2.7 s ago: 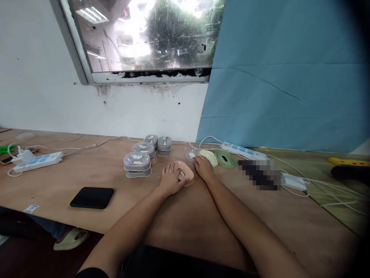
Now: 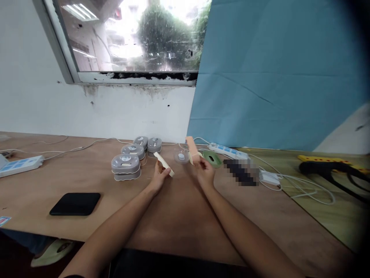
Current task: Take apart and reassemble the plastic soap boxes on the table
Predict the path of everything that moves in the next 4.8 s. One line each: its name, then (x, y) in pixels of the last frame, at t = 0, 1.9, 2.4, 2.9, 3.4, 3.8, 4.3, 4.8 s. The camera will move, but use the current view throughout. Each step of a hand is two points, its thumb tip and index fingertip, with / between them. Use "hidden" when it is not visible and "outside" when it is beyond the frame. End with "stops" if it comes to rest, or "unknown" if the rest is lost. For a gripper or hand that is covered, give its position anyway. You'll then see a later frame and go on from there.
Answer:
pink slotted soap tray: (193, 149) hidden (219, 154) (216, 158) (213, 157) stops
left hand: (170, 168)/(162, 157) (173, 174)/(162, 159) stops

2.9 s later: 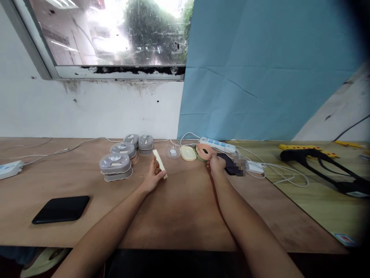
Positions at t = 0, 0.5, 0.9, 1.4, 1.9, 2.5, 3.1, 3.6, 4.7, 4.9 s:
cream soap box base: (160, 163) (160, 163) (161, 163) (161, 163) (160, 163) (161, 163) (160, 161) (157, 160) (189, 150) (187, 152)
right hand: (213, 153)/(209, 158) (208, 153)/(211, 153) (203, 156)/(207, 154) (203, 155)/(205, 153) (202, 155)/(206, 152) (203, 156)/(206, 151) (190, 157)/(194, 150) (165, 176)/(160, 169) (194, 156)/(194, 151) (191, 158)/(194, 152)

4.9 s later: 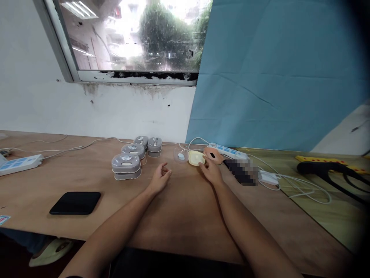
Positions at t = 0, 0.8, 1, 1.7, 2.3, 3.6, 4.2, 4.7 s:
clear plastic lid with white sticker: (125, 160) (124, 159) (124, 160) (144, 164) (155, 169) (166, 172) (171, 171) (171, 168)
gray slotted soap tray: (125, 164) (123, 164) (122, 165) (142, 168) (153, 173) (167, 176) (171, 175) (171, 172)
cream soap box base: hidden hidden hidden hidden (151, 179) (169, 184) stops
left hand: (171, 170)/(168, 163) (146, 157)/(145, 153) (148, 158)/(145, 155) (168, 173)/(166, 169) (176, 186)/(177, 179) (170, 174)/(167, 166) (172, 184)/(167, 163) (172, 181)/(166, 160)
right hand: (200, 163)/(202, 157) (200, 165)/(199, 160) (200, 164)/(200, 159) (203, 163)/(200, 162) (201, 163)/(200, 160) (196, 163)/(195, 159) (174, 184)/(172, 166) (177, 178)/(176, 165)

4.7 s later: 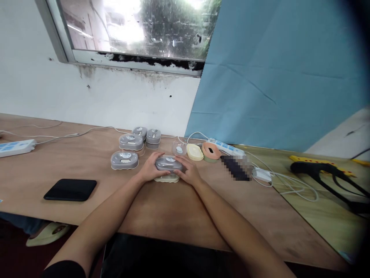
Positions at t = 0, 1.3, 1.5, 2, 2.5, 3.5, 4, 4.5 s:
clear plastic lid with white sticker: (169, 161) (178, 149) stops
gray slotted soap tray: (169, 164) (169, 167) (169, 167) (170, 167) (170, 169) (170, 162) (161, 151) (205, 135)
left hand: (169, 173)/(165, 152) (168, 172)/(162, 151) (169, 173)/(163, 151) (169, 173)/(164, 152) (169, 174)/(164, 152) (168, 166)/(164, 154) (152, 150)/(160, 152) (167, 165)/(166, 158)

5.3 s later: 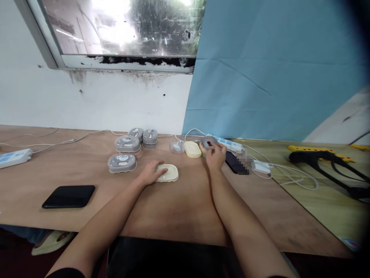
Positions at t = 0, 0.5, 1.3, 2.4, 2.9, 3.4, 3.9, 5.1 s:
pink slotted soap tray: (204, 150) (204, 150) (204, 150) (209, 151) (207, 150) (204, 147) (201, 149) (193, 151)
cream soap box base: (193, 148) (192, 148) (192, 155) (192, 165) stops
cream soap box base: hidden hidden (192, 162) (191, 174) stops
green slotted soap tray: hidden hidden hidden (206, 155) (203, 154) (201, 153) (198, 154) (193, 155)
gray slotted soap tray: (209, 144) (210, 144) (210, 144) (209, 145) (208, 144) (205, 143) (201, 144) (194, 144)
left hand: (166, 169)/(165, 163) (167, 170)/(166, 163) (167, 170)/(166, 163) (183, 180)/(179, 161) (192, 192)/(192, 173) (175, 151)/(171, 137) (175, 150)/(174, 145) (174, 148)/(172, 141)
right hand: (211, 149)/(212, 143) (188, 155)/(189, 150) (193, 158)/(194, 153) (211, 151)/(215, 149) (205, 150)/(217, 146) (201, 152)/(212, 143) (197, 154)/(207, 144) (197, 160)/(201, 159)

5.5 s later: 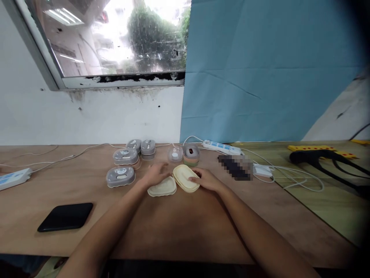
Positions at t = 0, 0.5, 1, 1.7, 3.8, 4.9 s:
cream soap box base: (187, 177) (186, 180) (190, 180) (190, 183) hidden (206, 159)
cream soap box base: (185, 185) (184, 187) (189, 189) (188, 189) hidden (206, 164)
cream soap box base: (162, 187) (160, 184) (177, 178) (186, 177) hidden (206, 156)
gray soap box with clear lid: (120, 176) (120, 176) (120, 176) (120, 176) (120, 176) (167, 177)
left hand: (171, 172)/(169, 164) (158, 194)/(160, 177) (170, 170)/(172, 183) (176, 174)/(174, 181) (193, 185)/(192, 177) (163, 188)/(159, 169)
right hand: (189, 178)/(186, 172) (189, 175)/(187, 174) (189, 173)/(187, 171) (191, 172)/(197, 182) unknown

